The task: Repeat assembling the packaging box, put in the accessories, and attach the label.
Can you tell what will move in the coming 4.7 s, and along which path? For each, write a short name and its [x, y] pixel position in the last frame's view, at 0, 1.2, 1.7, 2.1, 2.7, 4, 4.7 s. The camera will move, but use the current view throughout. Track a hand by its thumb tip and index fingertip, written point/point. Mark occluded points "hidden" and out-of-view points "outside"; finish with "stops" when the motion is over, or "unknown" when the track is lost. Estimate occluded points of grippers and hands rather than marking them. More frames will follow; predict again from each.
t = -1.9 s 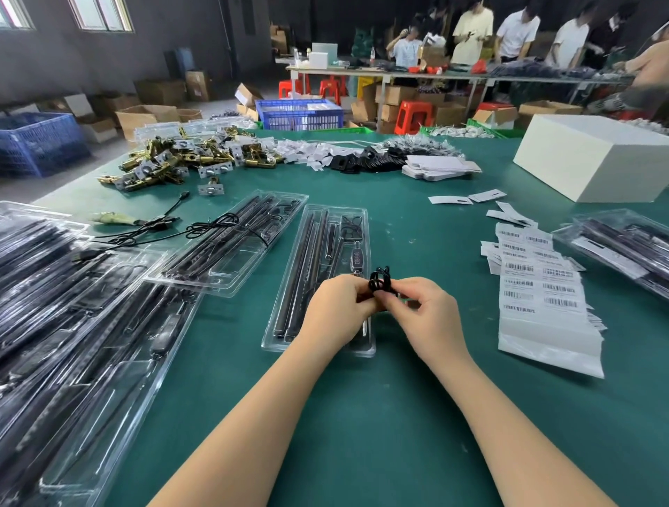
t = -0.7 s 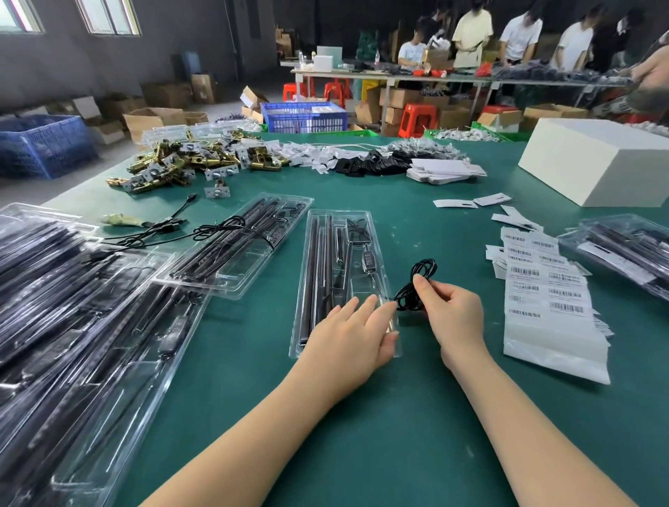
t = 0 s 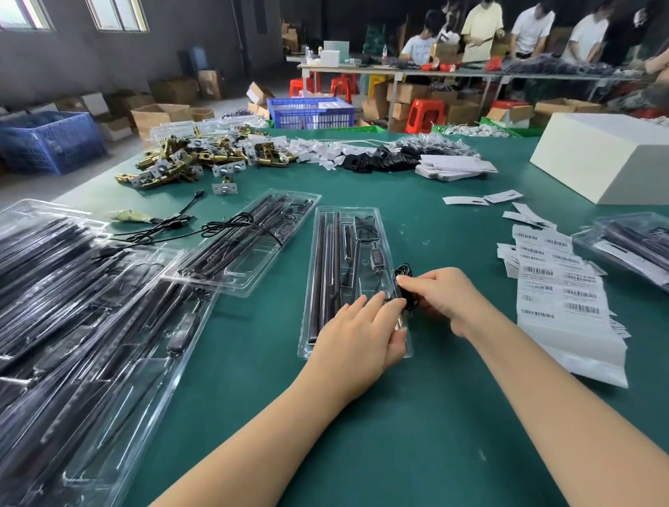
coiled black cable: [406, 287] [401, 313] [399, 316] [394, 320] [389, 316] [383, 307] [384, 305]
sheet of barcode labels: [565, 302] [565, 302] [565, 302] [565, 302] [565, 302] [528, 294] [522, 289]
left hand: [394, 331]/[391, 317] [402, 333]/[395, 312] [411, 343]/[393, 322] [408, 344]/[394, 323] [403, 337]/[379, 318] [405, 342]/[376, 308] [407, 342]/[380, 304]
right hand: [393, 277]/[403, 297] [397, 308]/[390, 317] [392, 307]/[386, 298] [391, 311]/[392, 305] [392, 309]/[385, 311] [569, 282]/[564, 282] [583, 313]/[602, 308]

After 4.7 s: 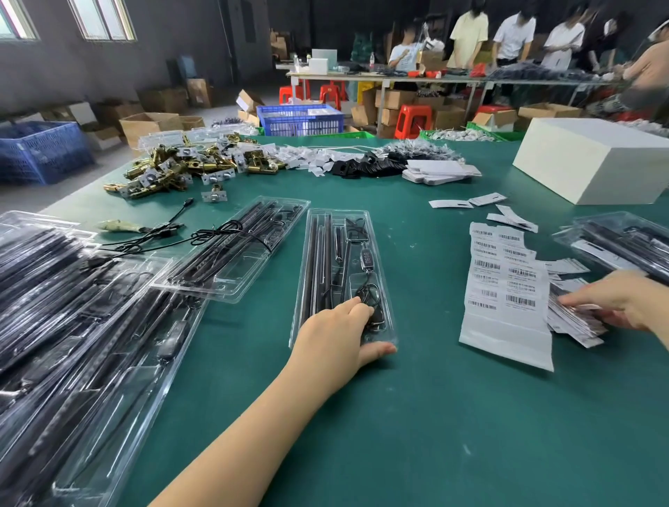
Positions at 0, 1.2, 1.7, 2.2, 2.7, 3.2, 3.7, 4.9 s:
white product card: hidden [425, 302] [398, 300] [396, 302] [412, 296] [399, 311] [393, 307] [377, 301]
left hand: [395, 342]/[368, 306] [385, 324]/[360, 312] [385, 326]/[360, 311] [387, 326]/[358, 312] [384, 319]/[357, 313] [382, 315]/[358, 313] [383, 317]/[360, 313] [385, 324]/[358, 314]
right hand: [563, 309]/[580, 304] [436, 304]/[428, 310] [400, 301]/[396, 306] [408, 309]/[393, 306] [421, 305]/[412, 302] [401, 315]/[393, 315] [394, 304]/[386, 306] [386, 311]/[382, 304]

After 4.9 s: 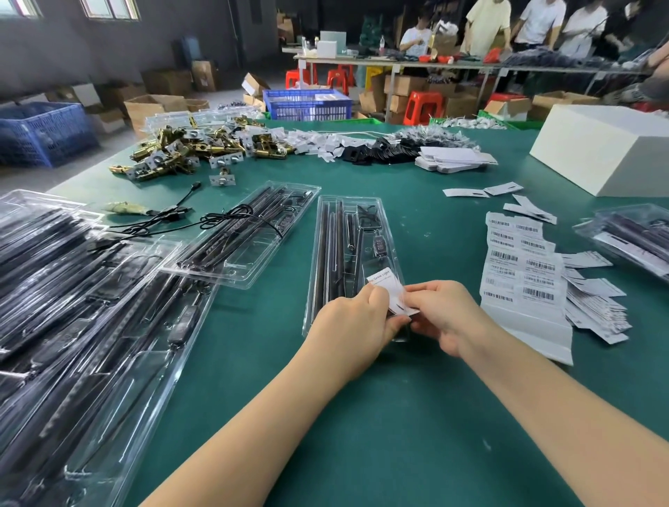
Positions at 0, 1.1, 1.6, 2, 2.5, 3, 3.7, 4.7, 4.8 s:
clear plastic blister pack with black light rods: [354, 266] [353, 266] [354, 265] [354, 265] [355, 264] [355, 263] [357, 262] [347, 209] [317, 218]
coiled black cable: hidden hidden hidden hidden hidden hidden hidden [398, 263] [380, 275]
white product card: [392, 291] [381, 280] [377, 281] [377, 280] [382, 283] [382, 288] [384, 275] [403, 245] [384, 257]
left hand: [401, 314]/[372, 303] [401, 317]/[372, 303] [404, 318]/[377, 303] [406, 319]/[377, 302] [409, 327]/[381, 305] [404, 331]/[390, 290] [384, 335]/[378, 310] [336, 264]/[336, 251] [334, 263]/[328, 251]
right hand: [401, 301]/[398, 294] [394, 284]/[375, 280] [409, 292]/[398, 293] [398, 279]/[393, 273] [397, 300]/[392, 306] [405, 285]/[402, 279] [389, 290]/[390, 298] [424, 276]/[409, 273] [406, 288]/[396, 282]

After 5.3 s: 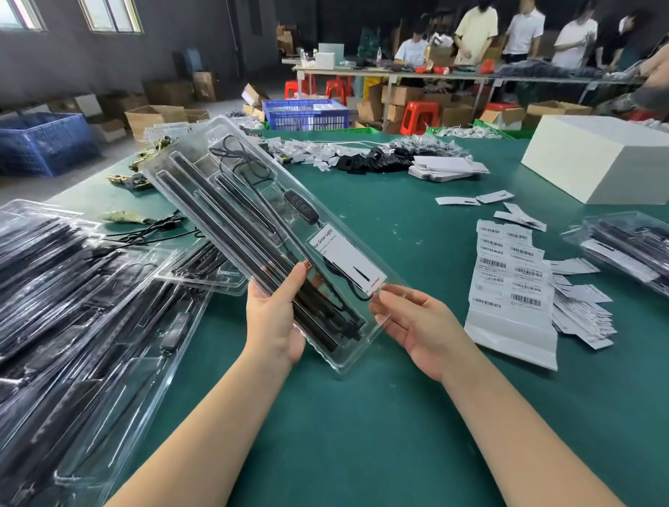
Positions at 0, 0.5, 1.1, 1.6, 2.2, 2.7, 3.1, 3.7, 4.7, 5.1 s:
clear plastic blister pack with black light rods: [275, 240] [269, 228] [268, 234] [307, 250] [384, 212] [305, 265] [280, 241] [400, 242] [372, 247] [377, 269]
coiled black cable: [347, 275] [345, 272] [348, 270] [378, 259] [351, 272] [326, 284] [341, 286] [475, 263] [442, 225] [451, 242]
white product card: [347, 258] [346, 255] [348, 255] [376, 244] [431, 215] hidden hidden hidden hidden hidden
sheet of barcode labels: [511, 292] [511, 292] [511, 292] [511, 292] [511, 292] [511, 292] [511, 292] [511, 292] [515, 286] [499, 267]
left hand: [308, 268]/[290, 263] [309, 267]/[289, 262] [314, 269]/[294, 264] [309, 262]/[321, 265] [335, 270]/[302, 252] [304, 259]/[315, 254] [313, 268]/[311, 255] [265, 250]/[281, 255] [312, 278]/[306, 264] [317, 280]/[297, 269]
right hand: [378, 297]/[378, 292] [376, 300]/[372, 294] [383, 299]/[384, 290] [403, 274]/[403, 269] [448, 243]/[451, 240] [368, 291]/[353, 280] [374, 282]/[373, 283] [504, 252]/[509, 262] [503, 305]/[566, 276] [511, 250]/[548, 235]

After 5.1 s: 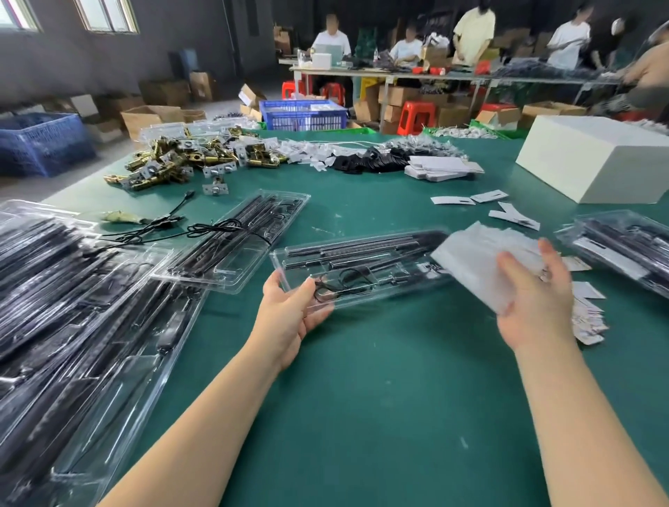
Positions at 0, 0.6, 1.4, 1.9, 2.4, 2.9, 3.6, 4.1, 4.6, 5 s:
clear plastic blister pack with black light rods: [371, 267] [377, 278] stops
coiled black cable: [443, 240] [455, 267] [455, 267] [455, 267] [455, 267] [455, 267] [455, 267] [455, 267] [455, 267] [455, 274]
sheet of barcode labels: [489, 263] [372, 290] [385, 292] [387, 291] [397, 285] [431, 281] [451, 290] [523, 220] [551, 278] [547, 282]
small barcode sticker: hidden [352, 276] hidden hidden [297, 271] [305, 274] [304, 276] [305, 277] [307, 278] [302, 274]
left hand: [313, 279]/[293, 268] [341, 284]/[324, 254] [363, 299]/[363, 288] [360, 302]/[368, 303] [276, 262]/[286, 272] [282, 263]/[292, 274] stops
right hand: [503, 248]/[540, 233] [370, 304]/[424, 247] [358, 308]/[358, 299] [357, 313]/[348, 305] [386, 308]/[418, 272] [424, 292]/[459, 275] [470, 281]/[479, 271] [570, 233]/[564, 218] [569, 279]/[570, 270] [409, 289]/[396, 271]

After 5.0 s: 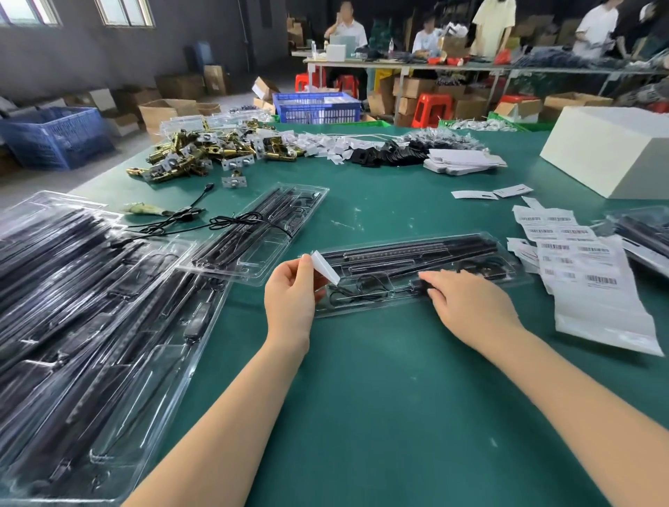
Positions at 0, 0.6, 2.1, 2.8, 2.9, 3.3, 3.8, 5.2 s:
clear plastic blister pack with black light rods: [413, 273] [418, 278] [421, 279] [424, 285] stops
coiled black cable: [484, 270] [486, 283] [488, 283] [494, 295] stops
small barcode sticker: [325, 268] [354, 276] [358, 269] [363, 273] [363, 273] [359, 273] [355, 288] [356, 293]
left hand: [305, 256]/[315, 267] [348, 260]/[353, 264] [339, 262]/[341, 268] [344, 266]/[344, 275] [344, 267]/[345, 274] [344, 264]/[345, 274] [339, 284]/[337, 296] [315, 301]/[336, 283]
right hand: [433, 284]/[418, 266] [374, 266]/[374, 275] [380, 279]/[383, 258] [384, 265]/[383, 275] [382, 265]/[382, 278] [374, 264]/[376, 280] [371, 275]/[373, 290] [420, 300]/[395, 271]

